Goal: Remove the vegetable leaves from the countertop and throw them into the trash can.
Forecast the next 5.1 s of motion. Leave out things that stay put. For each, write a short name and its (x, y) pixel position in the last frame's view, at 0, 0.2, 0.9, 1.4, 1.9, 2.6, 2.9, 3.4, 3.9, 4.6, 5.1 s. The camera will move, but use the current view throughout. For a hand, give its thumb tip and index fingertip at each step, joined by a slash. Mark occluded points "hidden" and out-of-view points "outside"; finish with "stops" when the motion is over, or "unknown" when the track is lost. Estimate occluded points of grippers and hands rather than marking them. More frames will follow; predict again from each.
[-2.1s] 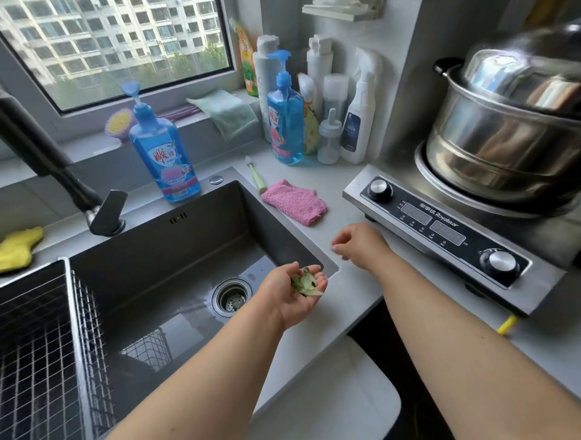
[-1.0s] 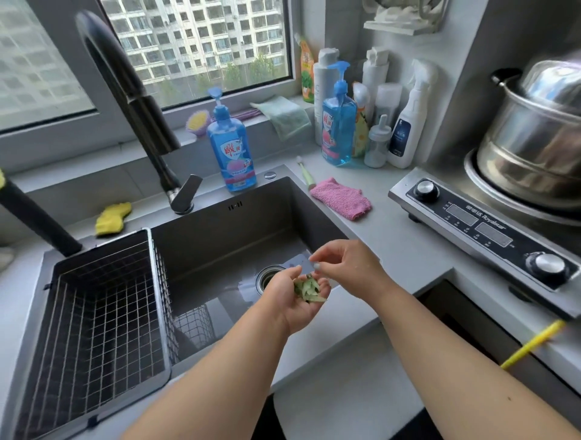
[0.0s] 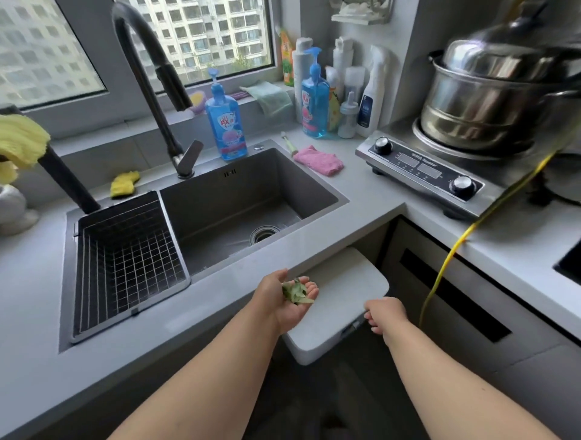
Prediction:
handful of green vegetable leaves: (297, 291) (299, 295) (306, 297) (308, 301) hidden hidden hidden hidden hidden hidden hidden
white trash can lid: (336, 298) (336, 298) (336, 298) (336, 298) (336, 298) (336, 298) (336, 298) (336, 298) (336, 298) (351, 341) (345, 330)
left hand: (291, 271)/(310, 279) (293, 275)/(313, 283) (302, 277)/(321, 285) (301, 283)/(320, 291) (276, 261)/(298, 297) (284, 266)/(296, 294) (296, 274)/(300, 296) (283, 277)/(303, 298) (295, 275)/(302, 292) (309, 350)/(308, 378) (295, 322)/(298, 338)
right hand: (368, 309)/(367, 311) (363, 320)/(363, 321) (365, 329)/(369, 318) (413, 352)/(412, 351) (370, 289)/(360, 289) (336, 308)/(326, 283) (338, 310)/(329, 290) (340, 310)/(326, 293) (340, 309)/(329, 297) (406, 294)/(399, 295) (398, 272)/(391, 279)

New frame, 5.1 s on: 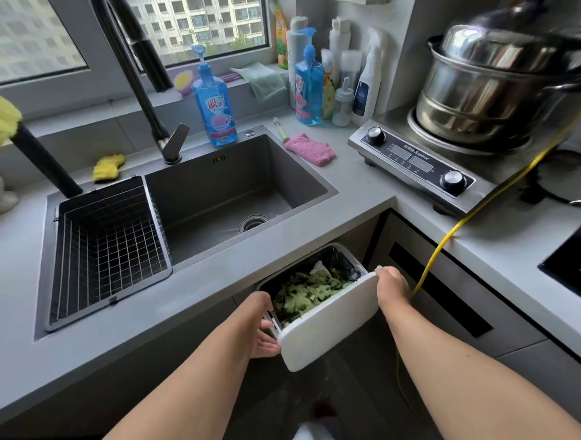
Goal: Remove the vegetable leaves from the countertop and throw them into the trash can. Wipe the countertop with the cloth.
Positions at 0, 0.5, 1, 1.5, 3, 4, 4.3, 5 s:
white trash can lid: (329, 321) (311, 293) (313, 296) (313, 296) hidden hidden hidden hidden
pink cloth: (310, 150) (310, 150) (310, 150) (310, 150) (306, 144) (286, 137) (269, 132) (317, 148)
light green toothbrush: (281, 131) (281, 131) (281, 131) (281, 131) (271, 115) (253, 122) (245, 125) (282, 116)
left hand: (275, 313)/(279, 329) (266, 293)/(260, 299) (264, 252)/(265, 255) (268, 176)/(274, 172) (272, 124)/(273, 124) (256, 135)/(258, 131) (249, 141)/(250, 136) (283, 123)/(284, 123)
right hand: (382, 266)/(375, 272) (340, 265)/(333, 261) (328, 242)/(323, 250) (320, 176)/(318, 183) (312, 122)/(300, 121) (268, 138)/(274, 126) (249, 130)/(250, 122) (309, 140)/(315, 133)

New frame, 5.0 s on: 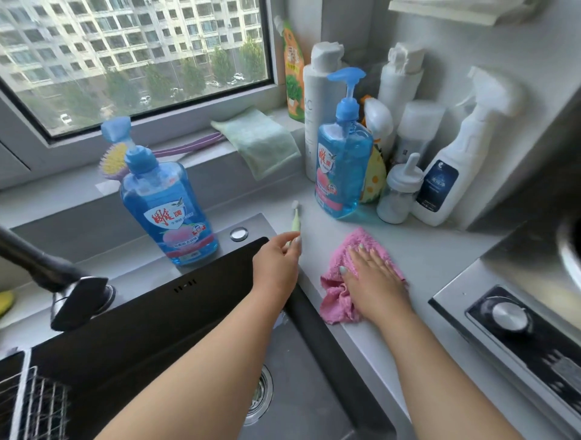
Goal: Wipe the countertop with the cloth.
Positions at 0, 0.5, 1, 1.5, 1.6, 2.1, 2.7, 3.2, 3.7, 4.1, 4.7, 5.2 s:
pink cloth: (358, 274) (359, 275) (301, 270) (248, 213) (260, 219) (135, 267) (254, 231) (270, 262) (363, 299) (355, 277) (426, 355) outside
light green toothbrush: (296, 222) (309, 228) stops
blue dish soap pump bottle: (167, 209) (167, 209) (167, 209) (149, 190) (125, 176) (108, 165) (170, 206) (172, 212) (175, 215) stops
left hand: (297, 237)/(300, 231) (310, 242)/(310, 230) (176, 216)/(97, 190) (159, 194)/(122, 166) (136, 180)/(92, 151) (117, 176)/(69, 150) (177, 204)/(143, 177) (181, 213)/(123, 182) (252, 329)/(233, 297) (275, 406)/(267, 378) outside outside
right hand: (344, 264)/(352, 241) (339, 267)/(343, 251) (314, 236)/(303, 235) (242, 194)/(246, 194) (243, 225)/(249, 214) (122, 291)/(117, 282) (256, 249)/(252, 242) (273, 238)/(268, 247) (338, 312)/(335, 287) (317, 287)/(324, 258) (392, 361)/(399, 324) outside

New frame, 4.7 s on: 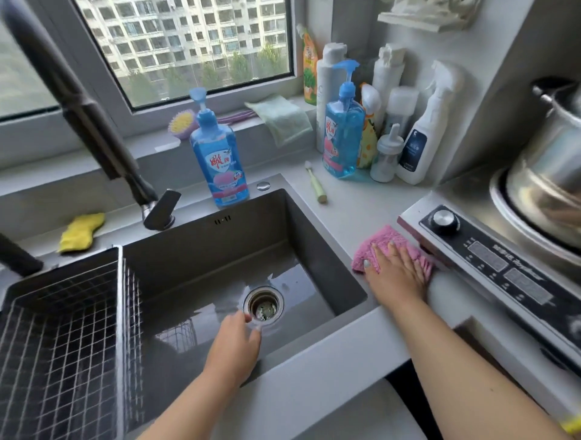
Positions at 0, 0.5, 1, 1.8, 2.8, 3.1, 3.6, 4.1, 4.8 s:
pink cloth: (390, 252) (279, 375) (393, 310) (250, 402) outside outside outside outside outside
left hand: (258, 321)/(252, 315) (229, 360)/(232, 352) (214, 375)/(230, 343) outside/(82, 430) outside outside outside outside outside
right hand: (368, 260)/(376, 241) (248, 404)/(255, 352) (364, 316)/(376, 290) (208, 427)/(232, 374) outside outside outside outside outside

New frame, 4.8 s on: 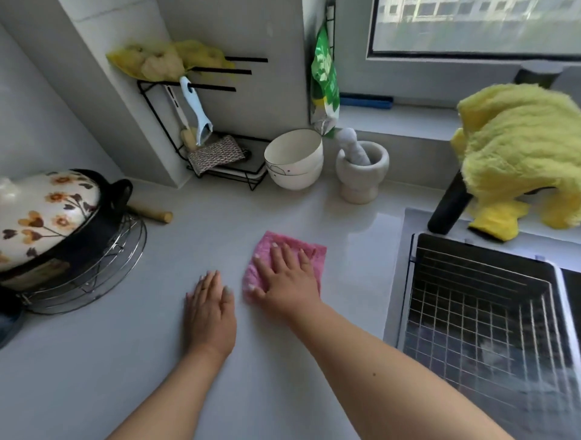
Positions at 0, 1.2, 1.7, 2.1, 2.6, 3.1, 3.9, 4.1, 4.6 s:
pink cloth: (286, 267) (303, 292) (314, 230) (192, 278) (148, 389) (267, 316) (271, 414) (326, 359) (357, 244)
left hand: (226, 290)/(216, 273) (231, 290)/(215, 277) (228, 290)/(218, 271) (83, 330)/(90, 314) (38, 398)/(67, 370) (20, 420)/(63, 395) (152, 371)/(177, 344) (220, 335)/(214, 311) (245, 319)/(238, 282)
right hand: (251, 283)/(256, 251) (275, 315)/(283, 296) (283, 232)/(300, 209) (158, 291)/(164, 267) (148, 432)/(147, 413) (236, 324)/(252, 291) outside/(247, 374) (296, 372)/(307, 328) (330, 250)/(342, 226)

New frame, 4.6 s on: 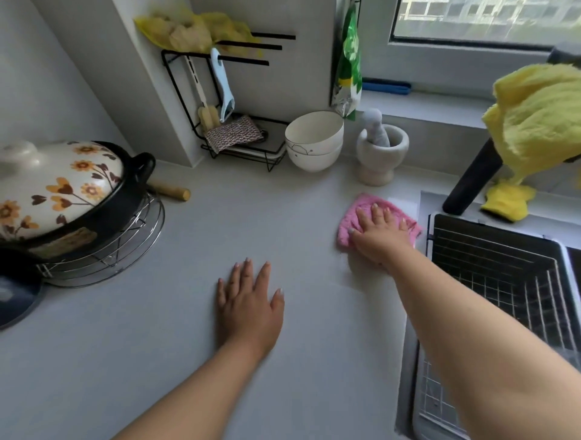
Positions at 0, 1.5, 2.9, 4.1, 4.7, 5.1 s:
pink cloth: (377, 222) (352, 308) (442, 431) (517, 322) outside outside
yellow sponge: (507, 201) (507, 201) (507, 201) (507, 201) (507, 201) (518, 195)
left hand: (277, 288)/(264, 256) (271, 285)/(255, 266) (428, 360)/(428, 366) (484, 314)/(496, 284) (525, 212)/(508, 205) (536, 219)/(510, 190)
right hand: (352, 227)/(361, 205) (340, 325)/(334, 291) (499, 424)/(473, 421) (551, 354)/(545, 303) outside outside

